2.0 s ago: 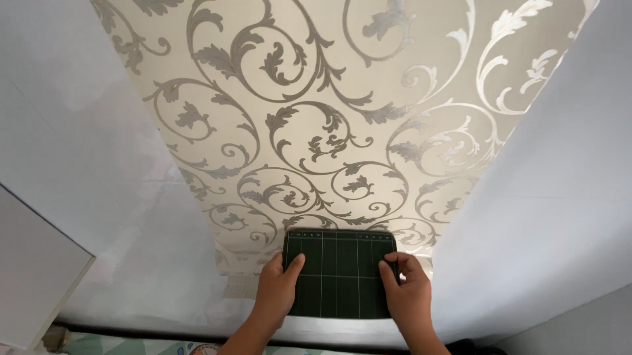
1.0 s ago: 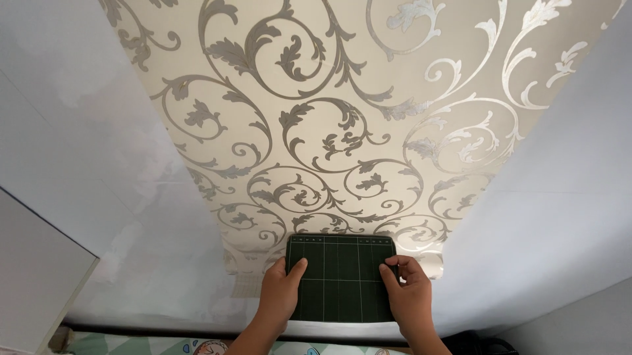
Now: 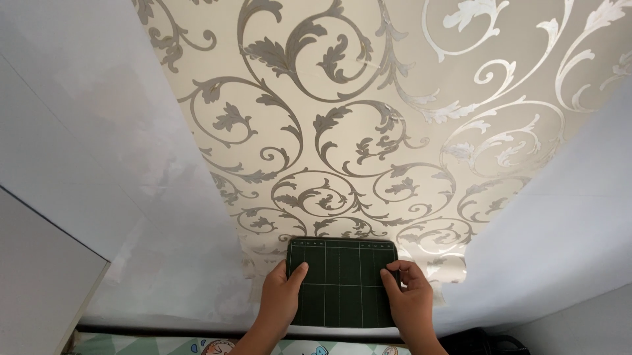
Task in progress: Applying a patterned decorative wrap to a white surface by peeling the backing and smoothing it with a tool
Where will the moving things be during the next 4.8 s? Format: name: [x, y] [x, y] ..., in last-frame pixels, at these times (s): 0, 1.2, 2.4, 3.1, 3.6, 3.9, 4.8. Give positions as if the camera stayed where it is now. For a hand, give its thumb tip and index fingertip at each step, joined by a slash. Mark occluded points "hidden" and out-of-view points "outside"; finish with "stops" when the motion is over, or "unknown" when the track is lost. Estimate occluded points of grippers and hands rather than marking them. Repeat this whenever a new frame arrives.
dark green gridded board: [343, 282] [309, 272] [289, 286] [289, 281] [287, 284] [288, 285] [406, 286]
left hand: [304, 263]/[309, 261] [266, 252]/[274, 250] [251, 266]/[256, 266] [248, 261]/[256, 260] [247, 264]/[256, 263] [248, 264]/[256, 266] [367, 264]/[369, 274]
right hand: [386, 272]/[388, 272] [347, 260]/[359, 262] [325, 272]/[337, 280] [325, 266]/[338, 274] [322, 268]/[335, 276] [324, 270]/[337, 276] [442, 272]/[455, 281]

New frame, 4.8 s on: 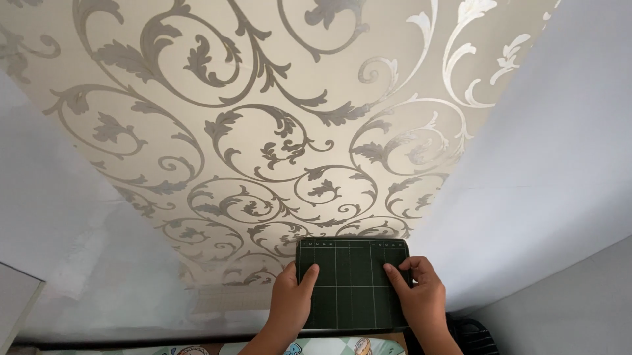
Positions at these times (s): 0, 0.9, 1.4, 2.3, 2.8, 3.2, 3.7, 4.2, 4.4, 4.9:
dark green gridded board: [354, 284] [362, 283] [362, 283] [337, 281] [333, 282] [330, 286] [307, 299] [297, 302] [287, 317] [284, 327]
left hand: [314, 265]/[318, 275] [324, 268]/[325, 278] [324, 267]/[324, 279] [298, 266]/[302, 268] [294, 268]/[300, 268] [289, 270]/[295, 274] [255, 288]/[266, 271] [236, 303]/[254, 275] [230, 317]/[235, 275] outside/[235, 298]
right hand: [388, 267]/[401, 275] [394, 266]/[409, 274] [393, 266]/[408, 274] [369, 263]/[385, 271] [364, 265]/[382, 274] [365, 267]/[382, 277] [366, 297]/[373, 283] [362, 306]/[365, 278] [341, 316]/[345, 300] [357, 340]/[332, 300]

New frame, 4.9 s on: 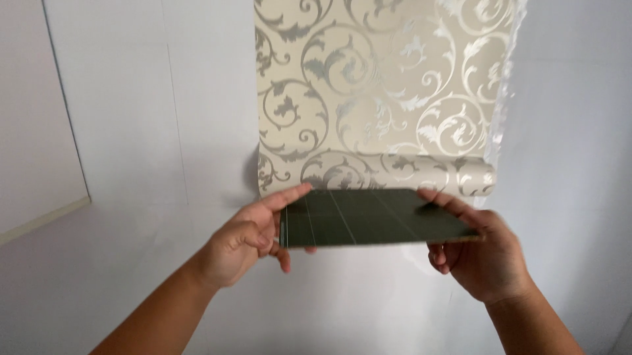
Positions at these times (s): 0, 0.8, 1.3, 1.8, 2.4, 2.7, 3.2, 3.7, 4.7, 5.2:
dark green gridded board: [370, 215] [346, 181] [318, 101] [297, 84] [294, 103] [290, 122] [298, 118] [295, 113] [331, 126] [358, 116]
left hand: [264, 242]/[308, 188] [258, 195]/[286, 160] [255, 103]/[216, 114] [243, 88]/[251, 74] [246, 120]/[235, 106] [239, 139]/[232, 121] [247, 135]/[238, 119] [243, 127]/[234, 116] [283, 138]/[269, 130] [314, 124]/[303, 112]
right hand: [467, 213]/[419, 194] [417, 194]/[405, 179] [389, 120]/[378, 85] [342, 103]/[360, 45] [333, 117]/[351, 70] [333, 136]/[346, 86] [339, 132]/[355, 82] [339, 128]/[355, 78] [373, 142]/[391, 93] [399, 132]/[421, 82]

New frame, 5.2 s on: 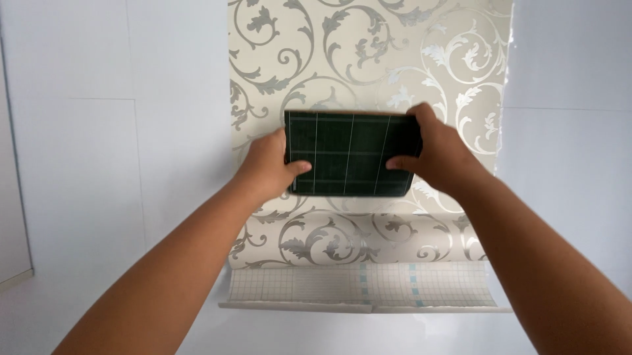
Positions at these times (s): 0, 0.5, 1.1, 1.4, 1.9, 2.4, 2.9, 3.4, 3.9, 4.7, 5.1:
dark green gridded board: [351, 154] [388, 148] [416, 146] [426, 173] [443, 162] [446, 176] [347, 342] outside outside outside outside
white gridded backing paper: [360, 286] [360, 286] [360, 286] [360, 286] [360, 286] [360, 286] [360, 286] [355, 291] [354, 298] [352, 306] [354, 312]
left hand: [308, 162]/[298, 151] [343, 161]/[325, 139] [369, 158]/[350, 132] [383, 180]/[356, 153] [398, 174]/[372, 144] [405, 185]/[380, 157] [280, 323]/[274, 333] [302, 325]/[285, 279] [314, 330]/[292, 287] [308, 346]/[292, 301] [308, 354]/[291, 309]
right hand: [391, 169]/[408, 123] [432, 163]/[450, 121] [461, 159]/[482, 118] [471, 188]/[489, 150] [491, 173]/[509, 133] [491, 187]/[508, 151] [449, 342]/[438, 279] [402, 303]/[400, 290] [389, 318]/[393, 280] [394, 330]/[390, 293] [393, 338]/[389, 300]

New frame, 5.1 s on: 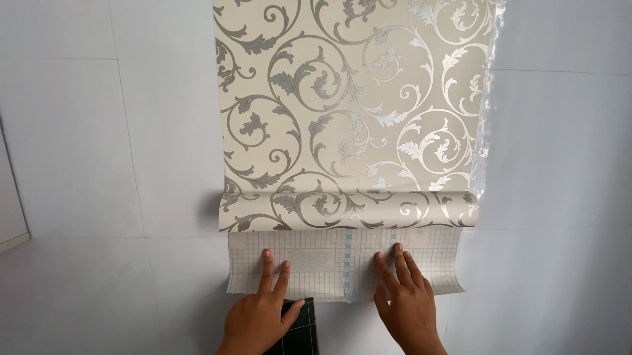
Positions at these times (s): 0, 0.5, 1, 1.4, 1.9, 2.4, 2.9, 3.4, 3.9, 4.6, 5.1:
dark green gridded board: [295, 331] [298, 334] [299, 337] [300, 339] [306, 334] [377, 289] [445, 114] [449, 112] [152, 276] [171, 293] [193, 293]
left hand: [304, 303]/[287, 265] [304, 311]/[287, 273] [302, 316]/[286, 278] [301, 320]/[285, 282] [303, 320]/[286, 292] [374, 272]/[339, 256] [399, 117]/[391, 114] [394, 113]/[387, 110] [197, 226]/[206, 233] [222, 232]/[232, 243] [232, 233]/[233, 239]
right hand: [382, 289]/[378, 255] [382, 297]/[378, 262] [379, 301]/[376, 268] [378, 305]/[375, 273] [370, 304]/[375, 280] [394, 300]/[392, 280] [484, 119]/[499, 49] [497, 115]/[529, 82] [488, 210]/[477, 219] [476, 229]/[472, 234] [472, 228]/[469, 232]

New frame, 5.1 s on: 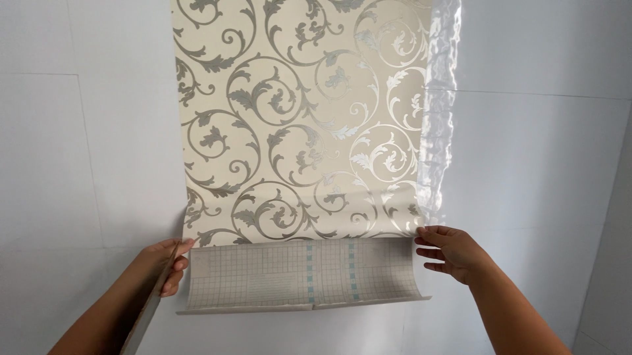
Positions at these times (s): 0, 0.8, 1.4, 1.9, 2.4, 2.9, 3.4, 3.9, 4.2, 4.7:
dark green gridded board: [151, 304] [118, 318] [131, 328] [132, 327] [136, 320] [214, 183] [236, 133] [238, 145] [238, 150] [247, 154]
cream and silver patterned wallpaper: [301, 122] [310, 122] [311, 126] [308, 125] [291, 109] stops
left hand: [194, 242]/[195, 248] [152, 228]/[163, 241] [193, 234]/[190, 250] [186, 239]/[172, 259] [153, 228]/[153, 240] [37, 125]/[115, 130] [180, 145]/[155, 106] [184, 155]/[162, 124] [184, 160]/[170, 133] [195, 163]/[174, 133]
right hand: [419, 230]/[418, 234] [367, 233]/[367, 236] [412, 233]/[411, 235] [413, 233]/[413, 235] [400, 239]/[398, 240] [245, 215]/[268, 198] [264, 145]/[298, 119] [263, 152]/[298, 129] [262, 157]/[297, 134] [273, 162]/[307, 140]

